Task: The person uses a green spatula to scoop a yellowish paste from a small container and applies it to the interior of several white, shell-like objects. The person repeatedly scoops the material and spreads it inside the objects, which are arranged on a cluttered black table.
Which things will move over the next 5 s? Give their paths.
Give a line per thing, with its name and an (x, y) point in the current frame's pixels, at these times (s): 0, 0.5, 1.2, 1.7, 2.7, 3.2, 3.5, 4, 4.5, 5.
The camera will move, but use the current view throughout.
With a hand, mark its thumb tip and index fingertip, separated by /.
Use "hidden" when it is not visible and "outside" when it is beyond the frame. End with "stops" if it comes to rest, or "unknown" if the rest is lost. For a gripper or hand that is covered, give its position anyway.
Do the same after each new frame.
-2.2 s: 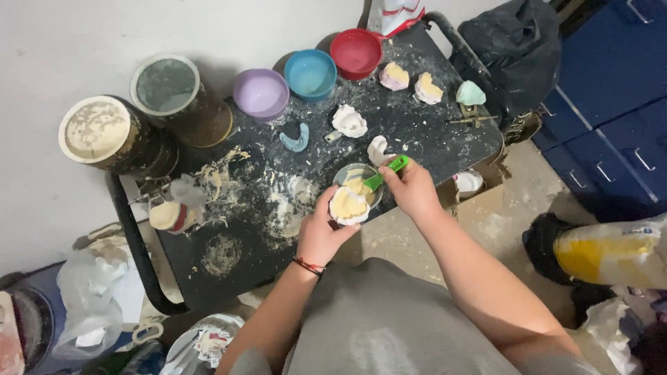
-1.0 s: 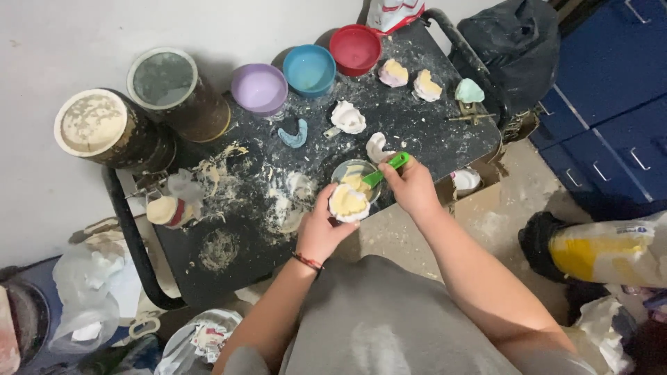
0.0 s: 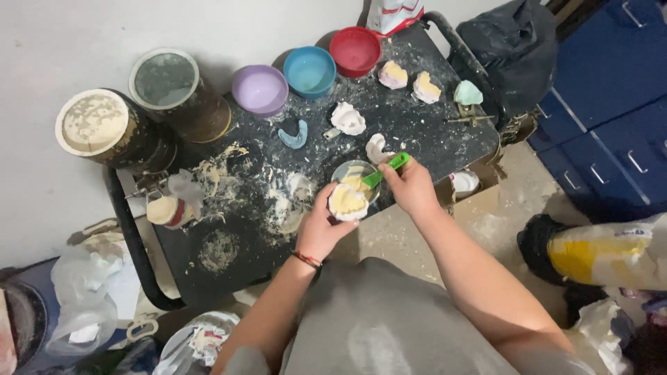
green spatula: (384, 171) (385, 171) (383, 183) (382, 193) (392, 224) (409, 221) (397, 217) (384, 185) stops
white dental mold with yellow paste: (347, 202) (347, 202) (333, 198) (329, 192) (344, 199) (347, 197) (348, 199) (345, 205) stops
left hand: (357, 220)/(334, 184) (357, 222)/(334, 184) (347, 215)/(317, 177) (341, 205)/(320, 180) (358, 219)/(328, 177) (359, 217)/(328, 175) (359, 217)/(329, 179) (354, 223)/(328, 188) (357, 225)/(332, 190) (355, 220)/(329, 185)
right hand: (381, 167)/(383, 165) (384, 167)/(386, 165) (374, 187)/(377, 179) (383, 192)/(384, 186) (388, 231)/(385, 219) (404, 224)/(400, 214) (392, 222)/(390, 212) (384, 185)/(385, 178) (379, 180)/(380, 177) (382, 177)/(382, 176)

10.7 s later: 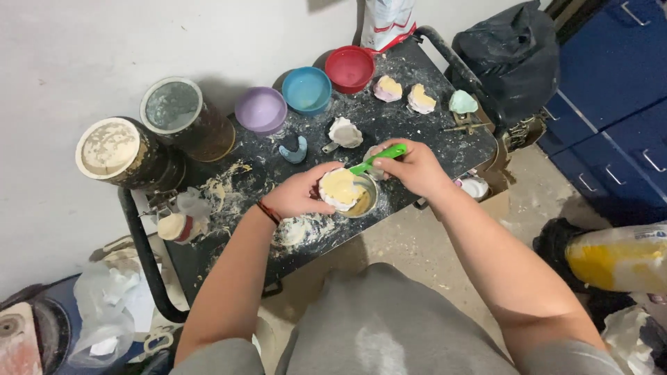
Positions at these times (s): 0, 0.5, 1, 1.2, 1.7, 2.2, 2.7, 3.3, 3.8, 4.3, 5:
green spatula: (375, 159) (383, 171) (384, 189) (378, 190) (376, 193) (417, 181) (406, 197) (384, 214) (394, 204) (407, 181) (386, 187)
white dental mold with yellow paste: (340, 189) (336, 183) (317, 167) (336, 144) (389, 122) stops
small mixing bowl of yellow paste: (357, 196) (357, 196) (357, 196) (357, 196) (357, 196) (392, 182) (370, 197) (377, 198) (394, 197) (389, 185) (366, 185)
left hand: (333, 207)/(339, 161) (333, 205)/(336, 160) (327, 188)/(305, 146) (345, 163)/(324, 124) (395, 135)/(380, 106) (387, 135)/(366, 110) (349, 183)/(364, 169) (349, 173)/(362, 160) (375, 174)/(379, 156) (380, 174)/(375, 151) (345, 159)/(359, 152)
right hand: (373, 165)/(376, 154) (385, 175)/(385, 166) (388, 185)/(386, 178) (380, 185)/(379, 186) (381, 185)/(377, 187) (427, 176)/(419, 176) (409, 205)/(413, 197) (417, 226)/(408, 220) (426, 219)/(415, 213) (433, 201)/(423, 187) (407, 197)/(394, 184)

